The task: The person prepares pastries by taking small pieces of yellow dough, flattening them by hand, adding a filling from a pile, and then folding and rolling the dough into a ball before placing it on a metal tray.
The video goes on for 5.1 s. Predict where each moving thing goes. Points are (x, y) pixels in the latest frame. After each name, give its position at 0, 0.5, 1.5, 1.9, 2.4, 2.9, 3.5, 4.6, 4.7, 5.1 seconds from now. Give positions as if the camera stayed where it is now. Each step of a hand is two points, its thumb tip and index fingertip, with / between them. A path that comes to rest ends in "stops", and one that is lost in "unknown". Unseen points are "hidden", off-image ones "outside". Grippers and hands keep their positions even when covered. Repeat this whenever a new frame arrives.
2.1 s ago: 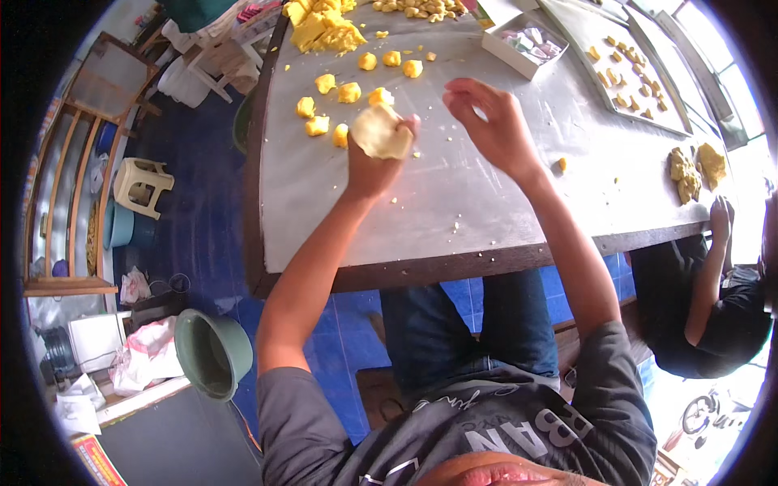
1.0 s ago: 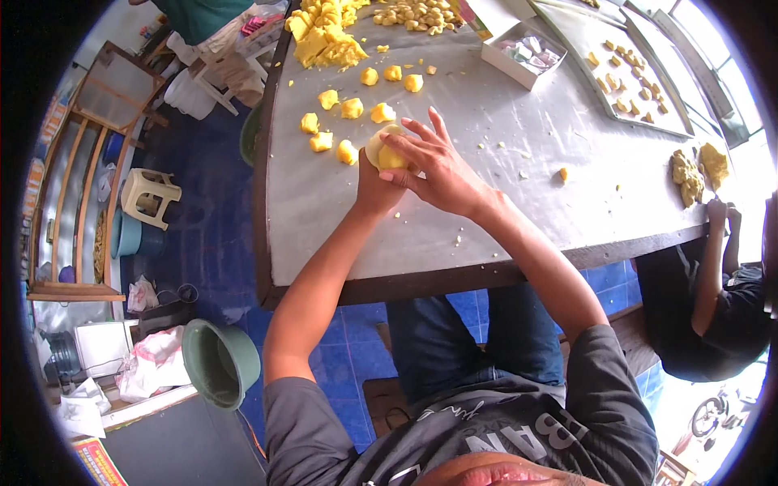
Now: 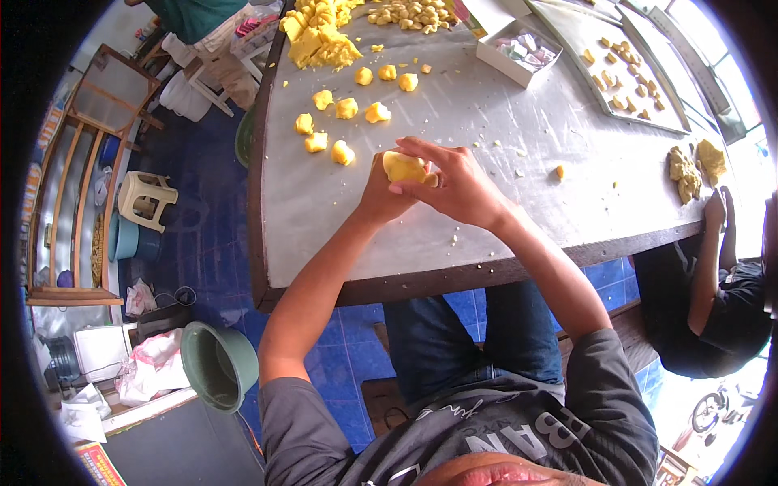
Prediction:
pale flattened dough wrapper: (406, 168) (422, 199) (410, 177) (408, 172) (411, 174) (407, 169) stops
yellow filling ball: (405, 169) (422, 200) (409, 178) (408, 173) stops
left hand: (435, 180)/(426, 170) (446, 192)/(433, 185) (436, 179)/(434, 160) (431, 176)/(429, 153) (437, 178)/(434, 157) (432, 175)/(429, 156) (435, 173)/(435, 150) (434, 170)/(428, 167) (435, 169)/(427, 167) (439, 175)/(422, 171)
right hand: (396, 191)/(401, 142) (423, 226)/(419, 178) (401, 179)/(404, 144) (405, 172)/(407, 134) (403, 176)/(406, 147) (398, 165)/(406, 136) (412, 174)/(402, 156) (406, 168)/(412, 136) (418, 165)/(415, 143) (414, 192)/(418, 128)

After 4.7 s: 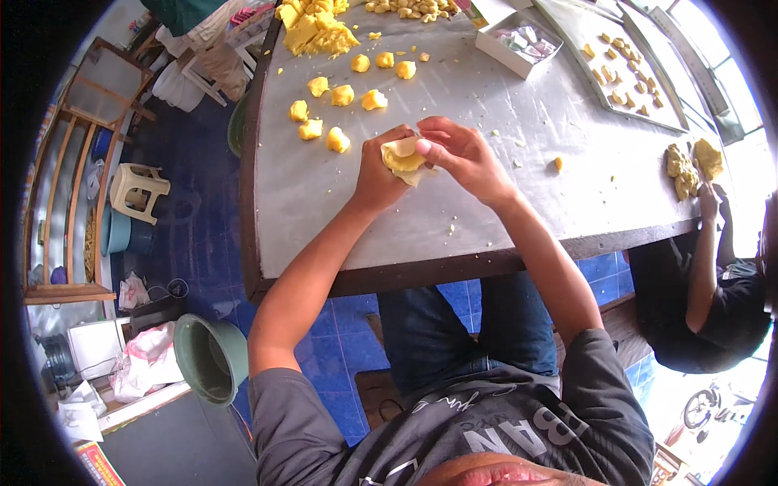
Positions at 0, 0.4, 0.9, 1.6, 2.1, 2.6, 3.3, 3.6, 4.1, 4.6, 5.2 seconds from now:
pale flattened dough wrapper: (405, 159) (405, 155) (399, 156) (396, 149) (403, 152) (399, 149) (412, 151) (408, 146) (410, 144) (410, 147) (418, 144)
left hand: (434, 156)/(426, 153) (438, 162)/(421, 158) (435, 158)/(419, 153) (433, 151)/(412, 149) (429, 156)/(420, 146) (429, 156)/(430, 140) (402, 130)/(428, 156) (392, 118)/(428, 148) (399, 120)/(433, 146) (395, 118)/(448, 148) (395, 117)/(452, 136)
right hand: (418, 151)/(414, 129) (413, 179)/(418, 113) (410, 169)/(425, 122) (404, 180)/(421, 130) (411, 183)/(422, 128) (412, 180)/(403, 167) (421, 148)/(422, 130) (420, 139)/(420, 123) (420, 133)/(424, 116) (425, 140)/(427, 114) (420, 162)/(419, 131)

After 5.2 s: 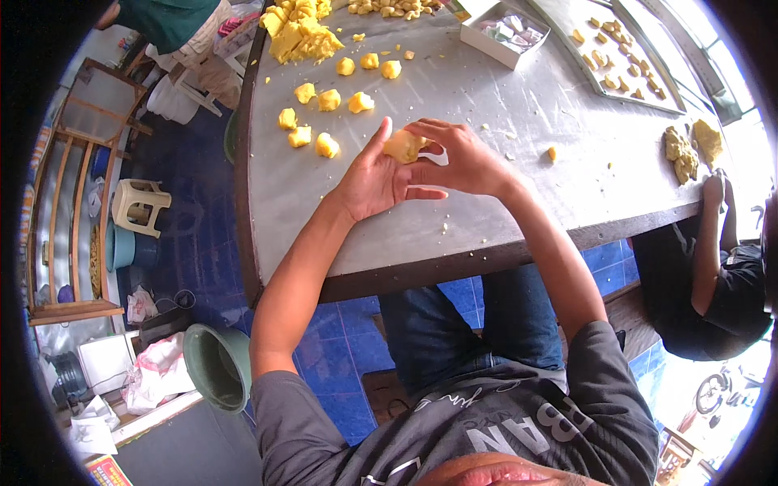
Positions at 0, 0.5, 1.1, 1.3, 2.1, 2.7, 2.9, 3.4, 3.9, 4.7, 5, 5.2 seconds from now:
pale flattened dough wrapper: (402, 146) (401, 146) (397, 140) (395, 145) (400, 141) (406, 144) (408, 145) (396, 146) (415, 174) (412, 171) (410, 170) (409, 181)
yellow filling ball: hidden hidden hidden hidden hidden hidden hidden (396, 147) (414, 176) (407, 174) (403, 175) hidden
left hand: (378, 120)/(436, 135) (365, 117)/(443, 139) (378, 126)/(430, 126) (379, 127)/(427, 128) (381, 124)/(436, 140) (376, 125)/(439, 132) (372, 125)/(442, 135) (423, 154)/(415, 146) (433, 186)/(432, 165) (439, 184)/(436, 167) (439, 184)/(436, 176) (433, 202)/(441, 187)
right hand: (405, 164)/(403, 133) (416, 164)/(407, 129) (405, 164)/(405, 133) (405, 164)/(400, 138) (409, 166)/(416, 115) (402, 167)/(409, 122) (406, 168)/(412, 124) (425, 170)/(430, 120) (416, 172)/(401, 153) (425, 194)/(420, 162) (424, 185)/(424, 150) (437, 182)/(421, 168)

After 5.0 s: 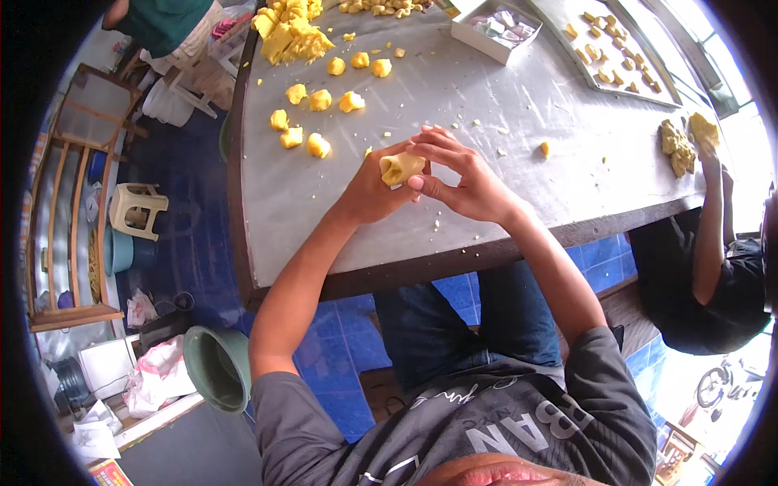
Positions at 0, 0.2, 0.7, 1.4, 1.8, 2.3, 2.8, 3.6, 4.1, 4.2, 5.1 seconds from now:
pale flattened dough wrapper: (401, 168) (400, 179) (398, 170) (402, 176) (403, 173) (412, 177) (469, 170) (496, 210) (493, 222) (492, 224) (502, 220)
left hand: (431, 181)/(428, 173) (425, 200)/(432, 185) (423, 182)/(427, 163) (433, 194)/(431, 177) (436, 186)/(431, 171) (427, 195)/(435, 182) (435, 193)/(413, 136) (507, 271)/(493, 214) (474, 223)/(475, 209) (474, 222)/(473, 208) (487, 234)/(492, 209)
right hand: (414, 183)/(414, 147) (427, 179)/(412, 165) (412, 194)/(412, 165) (426, 180)/(421, 155) (416, 187)/(417, 155) (420, 211)/(411, 162) (464, 193)/(453, 162) (498, 238)/(485, 193) (492, 246)/(485, 205) (490, 247)/(484, 206) (490, 239)/(492, 199)

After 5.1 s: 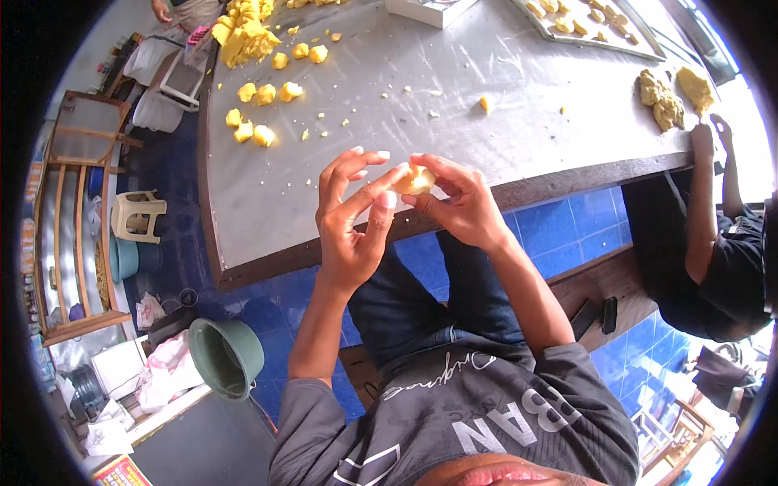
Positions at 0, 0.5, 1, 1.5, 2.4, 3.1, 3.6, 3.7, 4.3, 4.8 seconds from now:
pale flattened dough wrapper: (415, 180) (410, 182) (408, 186) (408, 183) (421, 170) (423, 178) (422, 179) (423, 180) (414, 174) (393, 144)
left hand: (390, 195)/(398, 170) (402, 194)/(393, 180) (404, 189)/(397, 162) (400, 187)/(398, 165) (398, 173)/(406, 153) (412, 197)/(412, 173) (410, 193)/(409, 178) (413, 192)/(404, 170) (399, 175)/(401, 158) (389, 157)/(399, 121)
right hand: (408, 201)/(408, 160) (407, 203)/(405, 164) (410, 216)/(401, 168) (415, 212)/(410, 185) (415, 194)/(418, 143) (415, 203)/(415, 155) (415, 203)/(414, 157) (415, 203)/(413, 160) (405, 195)/(417, 149) (458, 154)/(475, 116)

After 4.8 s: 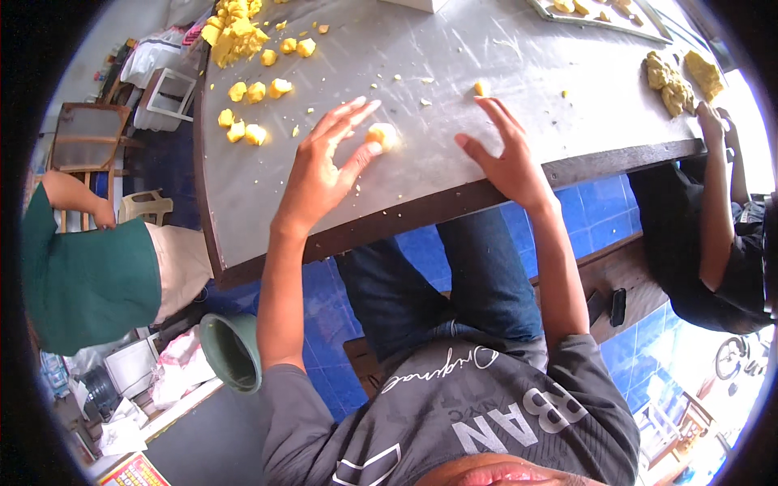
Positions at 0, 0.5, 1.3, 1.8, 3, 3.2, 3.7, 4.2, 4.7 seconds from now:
pale flattened dough wrapper: (381, 136) (374, 142) (381, 137) (377, 137) (361, 118) (351, 116) (361, 118) (371, 121) (380, 94)
left hand: (378, 150)/(385, 112) (386, 161)/(395, 128) (389, 155)/(377, 106) (389, 158)/(390, 116) (372, 131)/(361, 89) (357, 130)/(356, 96) (402, 85)/(396, 51) (399, 164)/(401, 120) (402, 79)/(398, 39)
right hand: (451, 143)/(468, 102) (471, 131)/(484, 101) (473, 132)/(485, 99) (474, 131)/(483, 103) stops

